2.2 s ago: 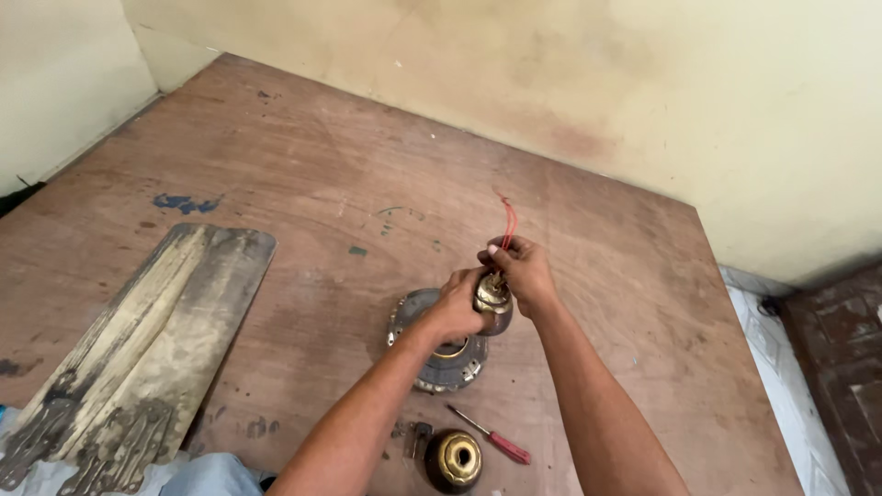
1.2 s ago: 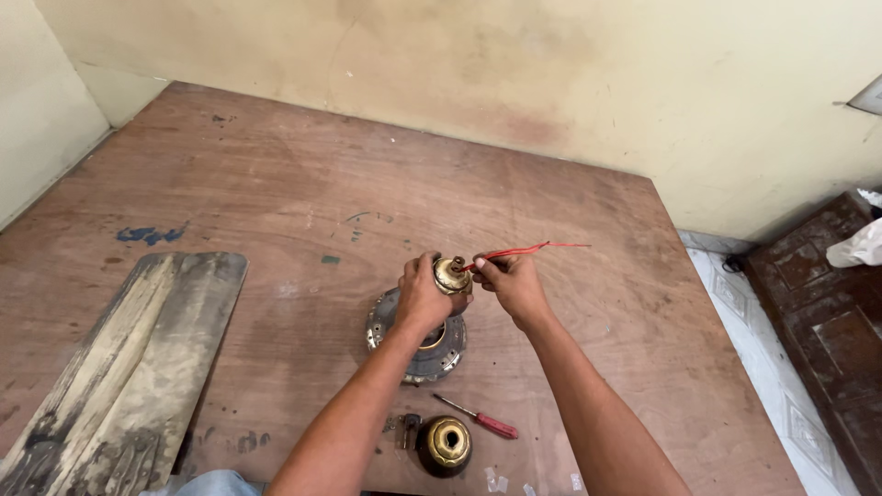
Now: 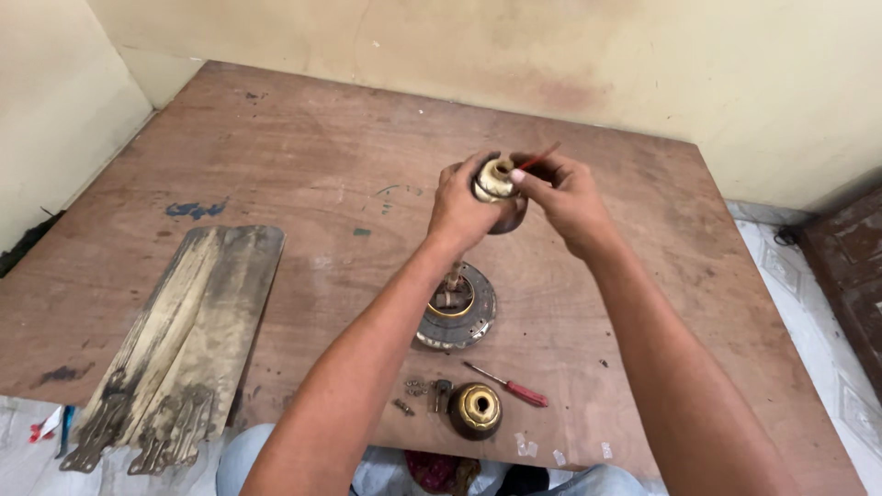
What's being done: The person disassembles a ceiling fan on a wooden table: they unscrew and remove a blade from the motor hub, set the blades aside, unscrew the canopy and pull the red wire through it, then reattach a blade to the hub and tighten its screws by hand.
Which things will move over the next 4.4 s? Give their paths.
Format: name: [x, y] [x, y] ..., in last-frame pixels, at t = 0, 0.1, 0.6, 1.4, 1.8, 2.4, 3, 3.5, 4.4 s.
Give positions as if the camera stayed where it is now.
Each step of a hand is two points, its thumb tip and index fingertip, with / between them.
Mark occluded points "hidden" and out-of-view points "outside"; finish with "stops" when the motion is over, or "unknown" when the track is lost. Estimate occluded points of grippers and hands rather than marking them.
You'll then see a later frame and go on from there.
brown and gold fan canopy: [499, 192] [501, 184] [569, 139] [485, 363] [497, 347] [465, 362] [450, 344] [495, 330] [476, 383]
red wire pair: [537, 157] [549, 218] stops
left hand: [517, 203]/[491, 154] [519, 196]/[496, 145] [597, 140]/[542, 70] [472, 363]/[472, 339] [453, 342]/[442, 323] [420, 344]/[456, 343] [411, 344]/[439, 337] [446, 354]/[433, 325] [474, 409]/[452, 350]
right hand: [513, 183]/[515, 160] [517, 198]/[524, 145] [539, 202]/[594, 85] [471, 404]/[525, 331] [544, 340]/[491, 339] [509, 343]/[480, 358] [485, 377]/[491, 338] [522, 360]/[491, 358] [484, 401]/[503, 356]

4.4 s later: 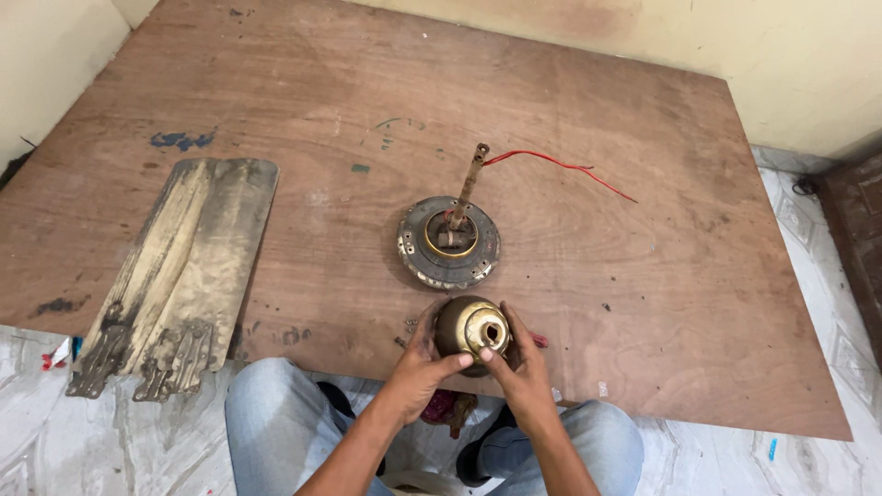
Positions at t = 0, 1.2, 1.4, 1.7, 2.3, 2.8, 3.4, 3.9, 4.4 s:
brown and gold fan canopy: [473, 332] [467, 344] [469, 345] [470, 345] [473, 339] [481, 326] [461, 324] [467, 328] [491, 304]
left hand: [471, 358]/[450, 298] [452, 333]/[461, 323] [435, 321]/[461, 328] [434, 320]/[462, 325] [490, 357]/[461, 300] [455, 317]/[466, 295] [427, 328]/[457, 328] [421, 317]/[451, 317] [465, 316]/[446, 303]
right hand: [480, 350]/[502, 306] [450, 381]/[496, 312] [455, 382]/[495, 311] [454, 386]/[495, 308] [465, 375]/[497, 309] [466, 362]/[469, 343] [470, 380]/[472, 359] [476, 377]/[471, 359] [504, 335]/[495, 317]

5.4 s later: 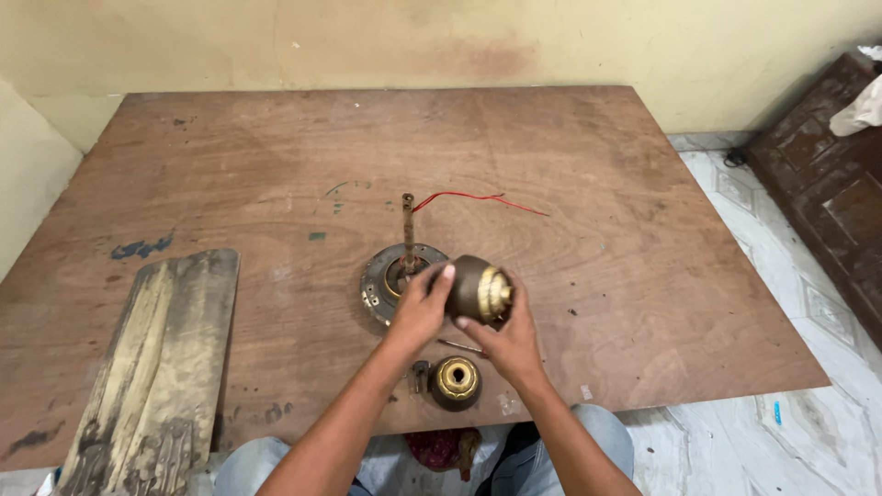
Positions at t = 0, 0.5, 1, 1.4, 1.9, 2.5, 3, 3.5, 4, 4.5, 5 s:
brown and gold fan canopy: [477, 291] [542, 253] [544, 181] [508, 164] [458, 176] [410, 191] [384, 191] [383, 191] [388, 202] [383, 206] [383, 214]
red wire pair: [478, 197] [481, 181] [426, 132] [451, 174] [437, 185] [456, 149] [426, 143] [427, 143] [433, 148] [428, 148] [423, 156]
left hand: [456, 266]/[455, 259] [453, 188]/[450, 188] [403, 159]/[421, 166] [421, 192]/[424, 179] [422, 189]/[426, 185] [416, 199]/[424, 181] [392, 189]/[391, 173] [394, 189]/[399, 172] [397, 197]/[401, 180] [392, 187]/[398, 180] [390, 191]/[395, 185]
right hand: [465, 321]/[508, 272] [570, 254]/[544, 247] [605, 177]/[530, 183] [560, 151]/[507, 159] [472, 168]/[481, 157] [407, 210]/[426, 168] [396, 200]/[408, 156] [387, 205]/[399, 148] [395, 207]/[405, 169] [406, 191]/[406, 170] [408, 187]/[403, 175]

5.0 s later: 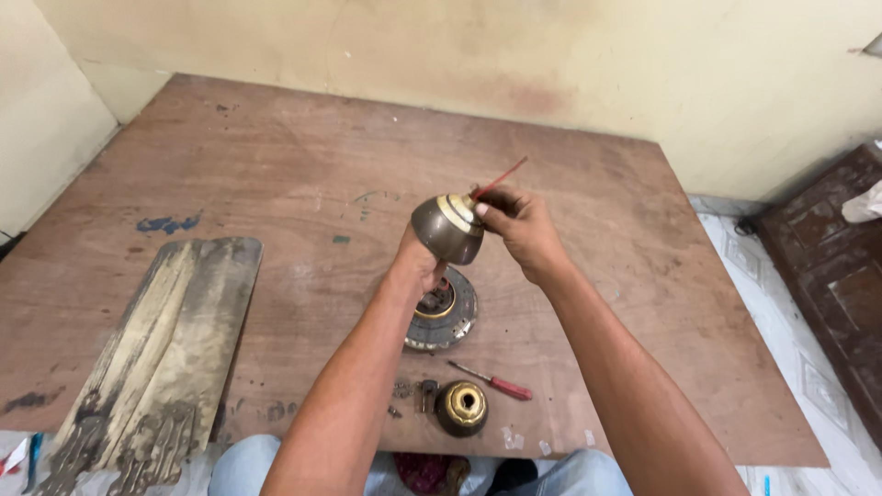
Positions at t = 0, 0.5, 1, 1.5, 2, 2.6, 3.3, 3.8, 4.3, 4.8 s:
brown and gold fan canopy: [448, 227] [444, 228] [446, 230] [462, 230] [455, 217] [464, 223] [455, 219] [448, 200] [441, 205] [441, 207]
red wire pair: [499, 179] [499, 165] [493, 170] [491, 172] [505, 167] [502, 161] [504, 159] [512, 183] [502, 164] [502, 164]
left hand: [460, 207]/[464, 201] [412, 214]/[432, 205] [465, 258]/[439, 203] [476, 256]/[448, 199] [451, 241]/[459, 187] [473, 248]/[458, 191] [459, 238]/[455, 189] [464, 230]/[429, 178] [460, 228]/[424, 183] [455, 232]/[423, 190]
right hand: [479, 206]/[474, 194] [478, 181]/[471, 181] [480, 186]/[474, 187] [478, 192]/[471, 193] [492, 189]/[483, 190] [492, 179]/[484, 184] [494, 178]/[483, 184] [465, 201]/[470, 178] [449, 216]/[462, 181] [439, 223]/[454, 181]

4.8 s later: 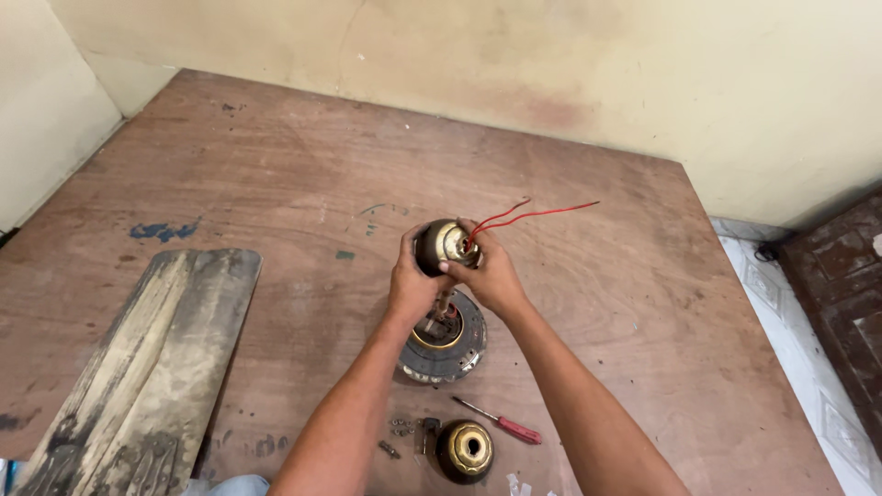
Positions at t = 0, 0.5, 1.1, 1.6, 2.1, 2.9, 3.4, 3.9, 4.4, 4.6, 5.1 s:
brown and gold fan canopy: [445, 248] [446, 256] [447, 259] [444, 271] [448, 269] [448, 272] [439, 313] [439, 322] [446, 323] [447, 320] [441, 316]
red wire pair: [524, 215] [524, 215] [524, 215] [524, 215] [506, 280] [519, 245] [525, 241] [526, 247] [486, 248] [480, 250] [465, 254]
left hand: [459, 276]/[427, 227] [470, 281]/[418, 245] [472, 289]/[426, 242] [466, 295]/[423, 250] [469, 296]/[426, 251] [466, 295]/[424, 258] [449, 333]/[425, 283] [452, 341]/[431, 298] [458, 347]/[436, 303] [462, 342]/[427, 297] [456, 337]/[426, 290]
right hand: [442, 267]/[461, 220] [447, 272]/[446, 228] [441, 280]/[433, 236] [434, 291]/[432, 248] [468, 265]/[465, 256] [469, 250]/[471, 249] [467, 250]/[468, 249] [450, 243]/[445, 240] [445, 239]/[446, 246] stops

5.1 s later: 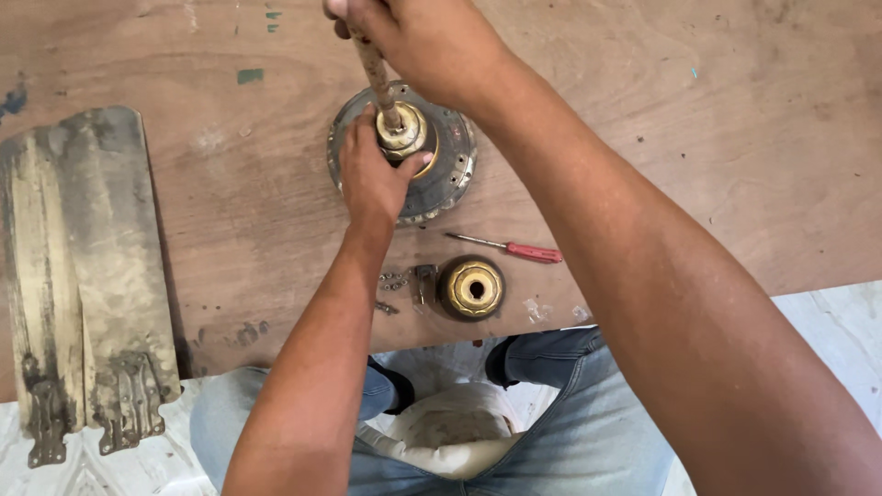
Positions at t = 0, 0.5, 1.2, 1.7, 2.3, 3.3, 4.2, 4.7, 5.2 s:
brown and gold fan canopy: [404, 135] [403, 136] [405, 129] [402, 131] [414, 158] stops
red wire pair: [369, 24] [364, 37] outside outside outside outside outside outside outside
left hand: [429, 160]/[369, 104] [425, 163]/[366, 99] [430, 162]/[366, 103] [422, 153]/[355, 94] [412, 102]/[338, 58] [412, 64]/[397, 62] [417, 68]/[402, 58] [429, 65]/[416, 67] [419, 48]/[407, 64]
right hand: outside/[346, 10] [335, 2]/[332, 21] [324, 4]/[328, 27] [332, 2]/[328, 17] [344, 13]/[339, 30] [379, 8]/[393, 24] outside/[416, 4] outside/[402, 18] outside

